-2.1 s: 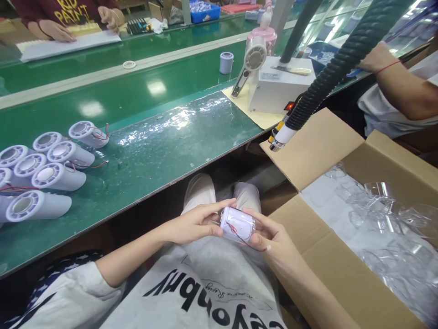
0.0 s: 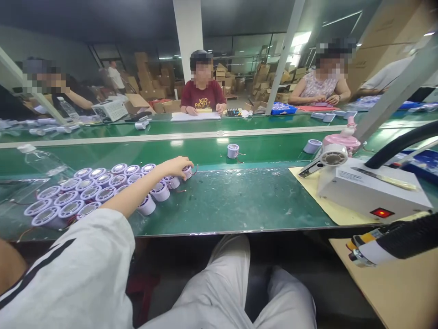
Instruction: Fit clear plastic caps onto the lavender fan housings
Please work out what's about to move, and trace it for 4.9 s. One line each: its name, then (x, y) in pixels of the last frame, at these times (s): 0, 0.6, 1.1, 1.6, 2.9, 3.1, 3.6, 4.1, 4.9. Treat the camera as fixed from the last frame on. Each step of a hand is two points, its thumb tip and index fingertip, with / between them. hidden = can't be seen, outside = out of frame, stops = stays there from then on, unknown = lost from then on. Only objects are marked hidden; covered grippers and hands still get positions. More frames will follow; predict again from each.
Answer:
lavender fan housing: (186, 172) (284, 321) (294, 310) (302, 316) (336, 265) (327, 289) (322, 322) (317, 325) outside
clear plastic cap: hidden (311, 313) outside outside (342, 278) (338, 305) outside outside outside
left hand: (194, 178)/(195, 169) (304, 314)/(301, 323) outside/(307, 301) outside/(314, 299) (326, 274)/(327, 247) (310, 308)/(325, 271) outside/(333, 304) outside/(329, 307) outside/(324, 304)

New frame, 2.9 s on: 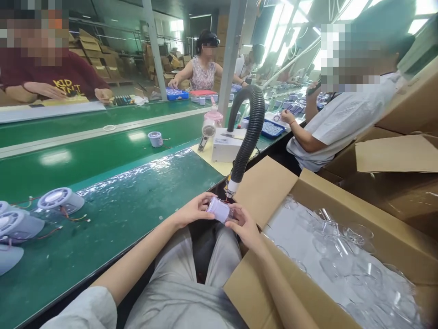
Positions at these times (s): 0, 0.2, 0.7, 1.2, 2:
lavender fan housing: (219, 209) (214, 231) (211, 258) (210, 263) (210, 266)
clear plastic cap: (228, 214) (225, 234) (221, 263) (219, 265) (217, 269)
left hand: (217, 219)/(218, 199) (211, 251)/(218, 217) (206, 287)/(218, 238) (203, 291)/(215, 243) (205, 291)/(216, 242)
right hand: (225, 222)/(229, 208) (223, 246)/(225, 227) (226, 257)/(223, 246) (225, 240)/(216, 268) (220, 287)/(216, 252)

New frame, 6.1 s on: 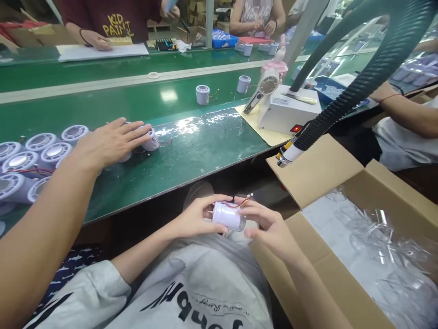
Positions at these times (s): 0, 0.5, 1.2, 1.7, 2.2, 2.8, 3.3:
lavender fan housing: (227, 216) (232, 225) (269, 173) (265, 172) (262, 213) (261, 227) (261, 230)
clear plastic cap: (238, 220) (245, 228) (277, 181) (273, 178) (274, 220) (271, 234) (271, 236)
left hand: (227, 230)/(234, 201) (229, 246)/(243, 208) (275, 176)/(276, 161) (270, 174)/(270, 161) (264, 228)/(282, 200) (259, 250)/(280, 209) (255, 251)/(281, 214)
right hand: (239, 226)/(238, 216) (245, 242)/(245, 218) (279, 184)/(282, 174) (276, 181)/(278, 172) (280, 229)/(280, 208) (295, 224)/(276, 224) (288, 213)/(269, 247)

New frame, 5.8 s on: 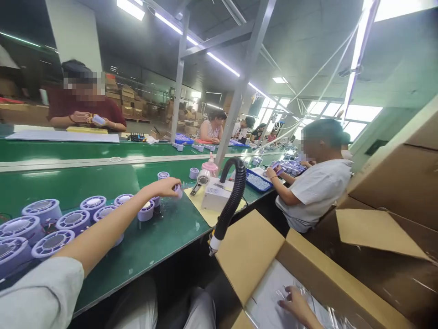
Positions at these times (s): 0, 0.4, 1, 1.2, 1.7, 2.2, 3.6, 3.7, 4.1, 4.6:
lavender fan housing: (177, 191) (181, 274) outside outside outside outside outside outside outside outside
clear plastic cap: (285, 295) (270, 321) outside outside outside outside outside outside outside outside
left hand: (186, 172)/(186, 173) (184, 254)/(192, 262) (200, 319)/outside outside outside/(202, 322) outside/(203, 312) outside/(201, 324) outside/(202, 323) outside outside/(201, 321)
right hand: (283, 300)/(283, 295) outside/(262, 323) outside/(195, 317) outside outside outside outside outside (212, 324)/outside outside

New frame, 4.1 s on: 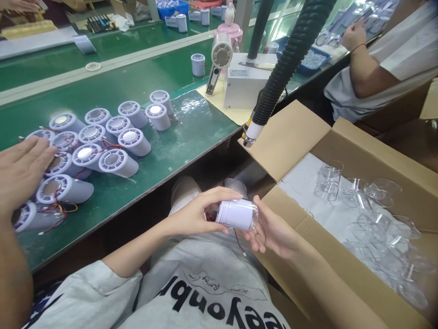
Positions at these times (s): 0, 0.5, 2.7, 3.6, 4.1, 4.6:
lavender fan housing: (236, 215) (237, 214) (197, 58) stops
lavender fan housing: (161, 100) (161, 100) (193, 163) (220, 203) (227, 208) (230, 205)
clear plastic cap: (246, 217) (245, 216) (197, 62) stops
clear plastic cap: hidden hidden (304, 200) (241, 201) (241, 209) (241, 208)
left hand: (231, 236)/(244, 198) (233, 233)/(242, 192) (194, 150)/(198, 155) (231, 203)/(233, 199) (228, 226)/(238, 196) (229, 221)/(237, 190)
right hand: (249, 193)/(236, 225) (245, 230)/(241, 201) (312, 190)/(283, 194) (239, 213)/(232, 204) (243, 202)/(251, 217) (239, 223)/(238, 204)

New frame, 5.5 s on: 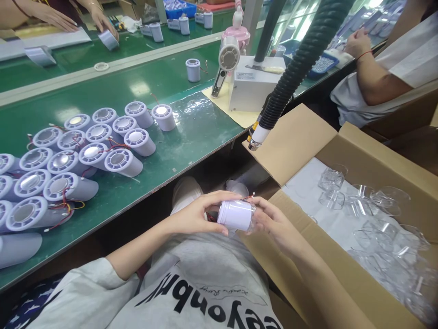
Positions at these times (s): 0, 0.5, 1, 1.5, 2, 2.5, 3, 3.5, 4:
lavender fan housing: (235, 215) (236, 217) (233, 211) (238, 214) (158, 36) (146, 78) (163, 80) stops
lavender fan housing: (164, 117) (164, 117) (164, 117) (164, 117) (164, 117) (164, 117) (200, 127) (223, 212) (227, 206)
clear plastic cap: (246, 218) (247, 220) (242, 213) (245, 217) (168, 41) (149, 83) (164, 84) stops
clear plastic cap: hidden hidden hidden hidden hidden hidden (282, 195) (245, 203) (242, 212)
left hand: (231, 237)/(244, 197) (229, 240)/(243, 203) (232, 227)/(238, 195) (231, 230)/(239, 191) (145, 19)/(144, 28) (158, 61)/(151, 59) (193, 114)/(198, 125) (235, 206)/(237, 208) (238, 222)/(237, 194)
right hand: (252, 209)/(244, 205) (249, 198)/(237, 222) (252, 222)/(245, 205) (246, 230)/(240, 202) (332, 162)/(330, 163) unknown

